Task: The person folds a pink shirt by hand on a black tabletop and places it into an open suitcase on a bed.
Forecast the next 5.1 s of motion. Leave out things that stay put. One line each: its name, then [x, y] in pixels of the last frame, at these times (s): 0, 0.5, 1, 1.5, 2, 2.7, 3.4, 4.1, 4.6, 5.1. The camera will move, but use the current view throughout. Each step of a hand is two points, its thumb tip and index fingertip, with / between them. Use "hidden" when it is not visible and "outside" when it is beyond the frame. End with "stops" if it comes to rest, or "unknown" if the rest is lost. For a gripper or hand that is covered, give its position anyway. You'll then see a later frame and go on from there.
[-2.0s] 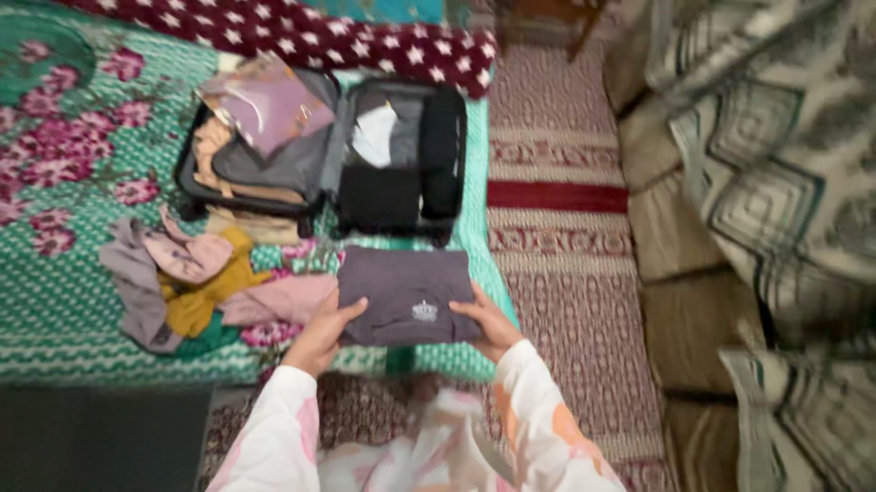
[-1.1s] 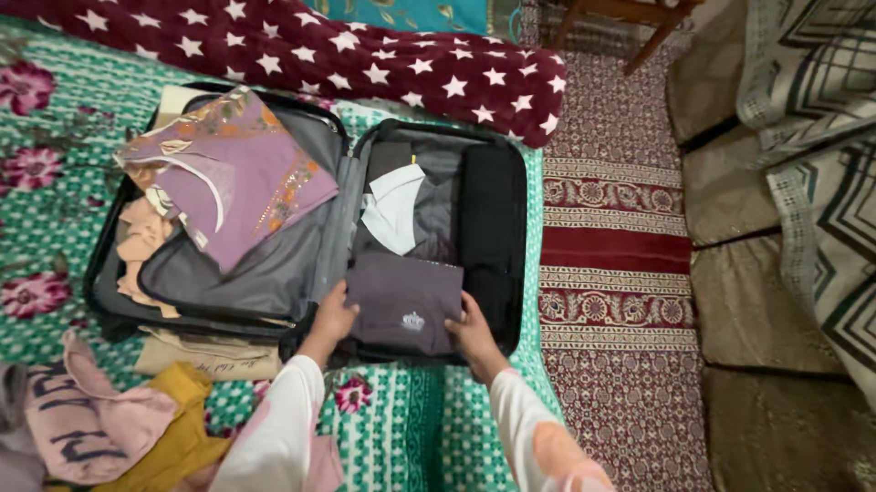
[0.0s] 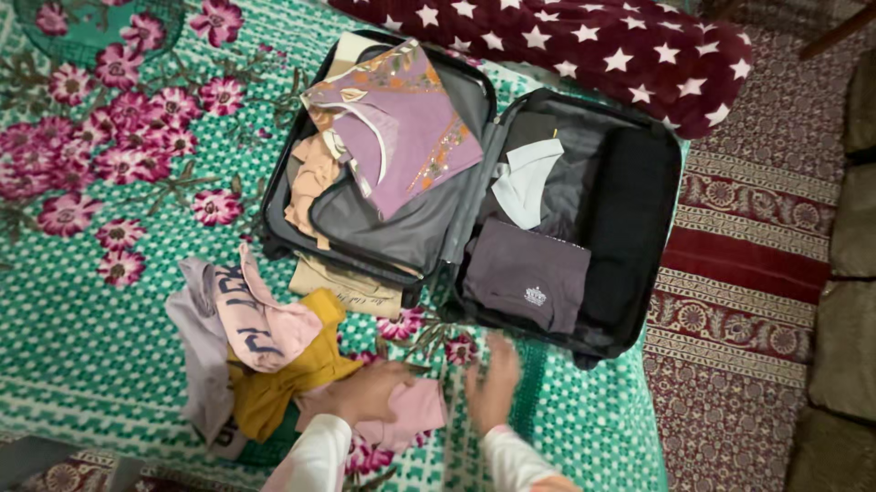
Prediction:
plain pink T-shirt: [383, 411] [376, 420] [359, 456] outside outside hidden outside outside outside outside
left hand: [395, 413]/[411, 378] [371, 406]/[381, 396] [387, 453]/[391, 446] outside unknown
right hand: [474, 361]/[489, 334] [403, 445]/[401, 428] outside/[401, 463] outside unknown

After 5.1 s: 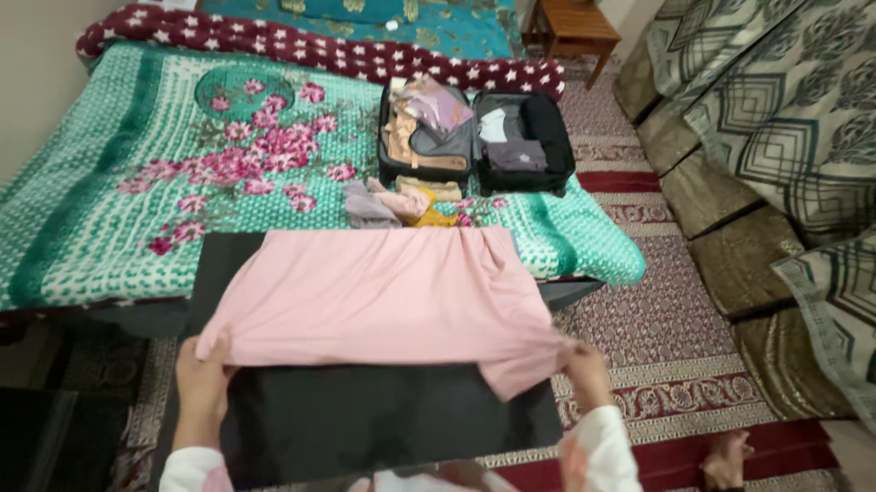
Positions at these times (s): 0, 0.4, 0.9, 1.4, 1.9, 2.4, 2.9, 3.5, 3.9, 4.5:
plain pink T-shirt: [387, 301] [399, 306] [402, 306] [403, 307] [404, 306] [408, 302] [430, 197] [433, 135] [400, 298] [385, 327]
left hand: [229, 339]/[222, 340] [234, 364]/[227, 365] [229, 371]/[221, 364] [228, 364]/[227, 365] [227, 367]/[220, 367] [214, 342]/[209, 347] [167, 132]/[175, 126] [57, 121]/[57, 121] [197, 418]/[207, 411] [205, 450]/[198, 434]
right hand: [560, 348]/[555, 342] [563, 358]/[563, 367] [572, 369]/[566, 371] [571, 361]/[567, 369] [571, 369]/[566, 377] [584, 340]/[580, 363] [619, 189]/[605, 193] [676, 150]/[673, 121] [572, 348]/[566, 341] [564, 386]/[567, 390]

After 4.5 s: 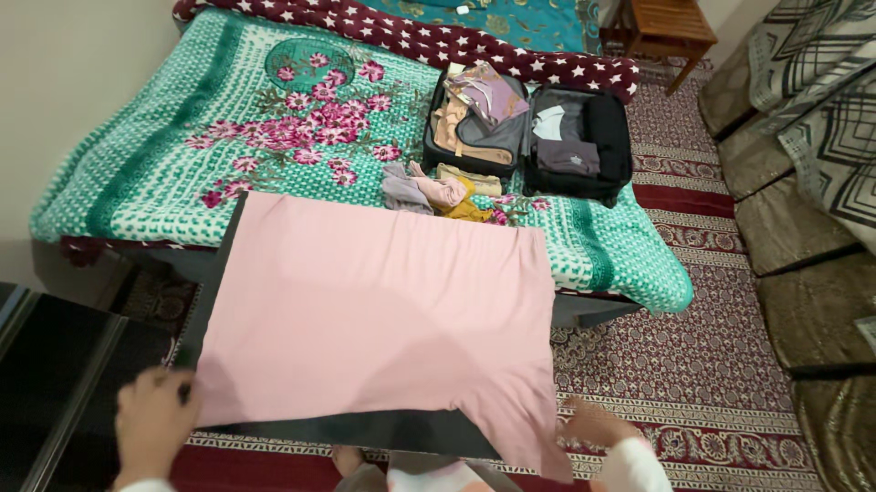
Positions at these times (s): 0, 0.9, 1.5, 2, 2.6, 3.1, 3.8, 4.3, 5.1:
plain pink T-shirt: [386, 314] [383, 311] [384, 308] [375, 307] [351, 300] [367, 319] [382, 321] [367, 334] [367, 334]
left hand: [198, 396]/[196, 380] [273, 329]/[250, 291] [273, 196]/[248, 197] [256, 197]/[263, 185] [295, 292]/[272, 256] [282, 338]/[261, 307] [301, 377]/[279, 348] [300, 441]/[302, 398] [192, 405]/[167, 408]
right hand: [560, 409]/[565, 414] [540, 384]/[547, 383] [418, 288]/[433, 266] [414, 288]/[429, 267] [459, 306]/[486, 284] [483, 360]/[521, 341] [492, 389]/[514, 361] [408, 457]/[407, 434] [512, 488]/[502, 474]

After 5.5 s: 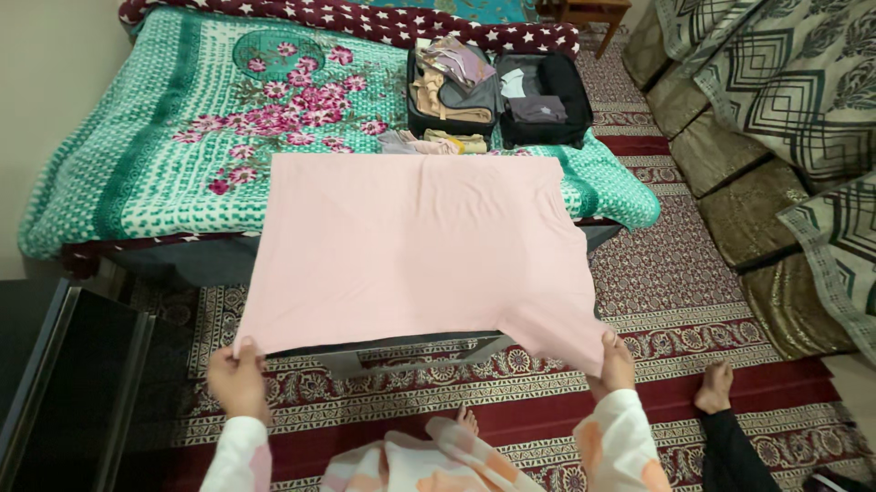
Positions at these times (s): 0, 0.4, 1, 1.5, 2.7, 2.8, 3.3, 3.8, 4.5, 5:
plain pink T-shirt: [422, 250] [420, 260] [421, 213] [422, 219] [431, 213] [434, 213] [425, 212] [431, 209] [439, 207] [441, 210]
left hand: [249, 338]/[247, 346] [223, 372]/[226, 377] [243, 237]/[246, 233] [277, 293]/[250, 297] [440, 240]/[433, 233] [500, 236]/[487, 218] [511, 202]/[508, 199] [499, 192]/[498, 182] [509, 233]/[501, 225] [511, 240]/[510, 225]
right hand: [612, 333]/[598, 326] [637, 359]/[619, 351] [613, 222]/[602, 220] [579, 279]/[580, 276] [535, 246]/[528, 232] [532, 243]/[524, 223] [528, 197]/[535, 182] [561, 186]/[564, 187] [590, 249]/[592, 246] [578, 244]/[574, 224]

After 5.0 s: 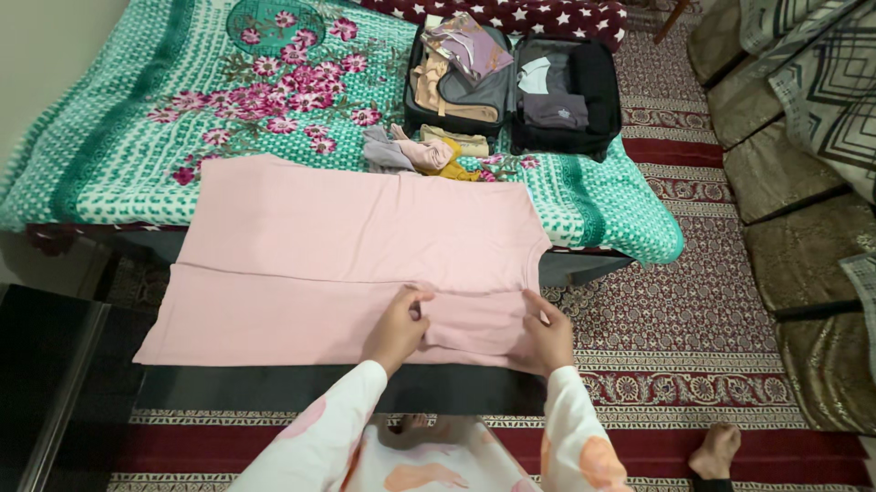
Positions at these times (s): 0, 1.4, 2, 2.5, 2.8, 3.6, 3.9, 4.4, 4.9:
plain pink T-shirt: [356, 268] [349, 274] [344, 269] [338, 280] [334, 280] [345, 285] [346, 277] [348, 274] [344, 263]
left hand: [426, 320]/[431, 299] [306, 323]/[276, 290] [303, 314]/[284, 275] [175, 286]/[173, 285] [194, 282]/[191, 264] [256, 313]/[244, 269] [252, 295]/[238, 251] [300, 233]/[281, 194] [268, 211]/[235, 181]
right hand: [525, 318]/[525, 292] [490, 335]/[512, 297] [399, 315]/[410, 278] [417, 308]/[420, 287] [456, 290]/[465, 272] [464, 331]/[487, 296] [483, 323]/[501, 288] [457, 227]/[474, 198] [471, 218]/[497, 193]

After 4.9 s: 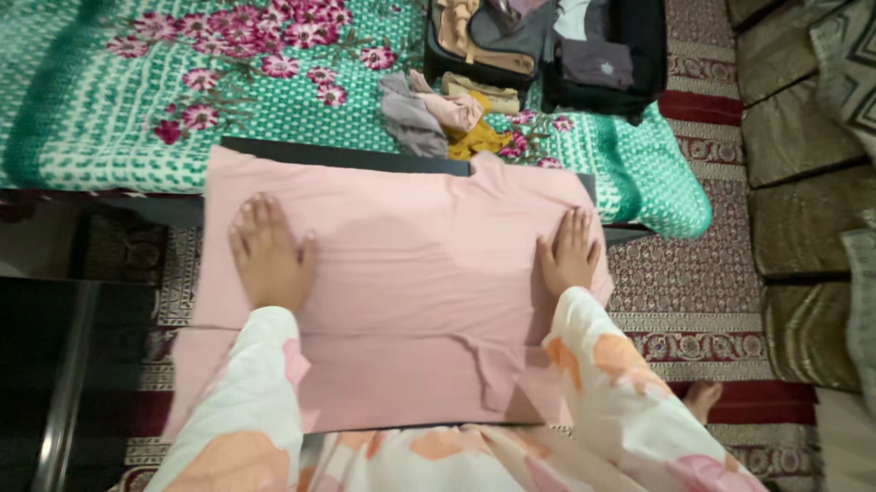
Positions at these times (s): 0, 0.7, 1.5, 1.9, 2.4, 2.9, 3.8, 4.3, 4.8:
plain pink T-shirt: [400, 298] [382, 311] [394, 310] [399, 303] [406, 307] [418, 307] [409, 307] [412, 299] [414, 299]
left hand: [309, 238]/[266, 200] [238, 178]/[218, 165] [329, 239]/[282, 199] [332, 235]/[283, 195] [429, 244]/[404, 213] [240, 212]/[193, 183] [262, 187]/[258, 168] [297, 168]/[297, 163] [369, 245]/[345, 201]
right hand: [540, 240]/[572, 211] [431, 234]/[458, 208] [394, 281]/[385, 232] [462, 288]/[456, 243] [562, 250]/[602, 231] [561, 249]/[599, 230] [559, 248]/[595, 227] [556, 248]/[593, 227] [496, 251]/[541, 225]

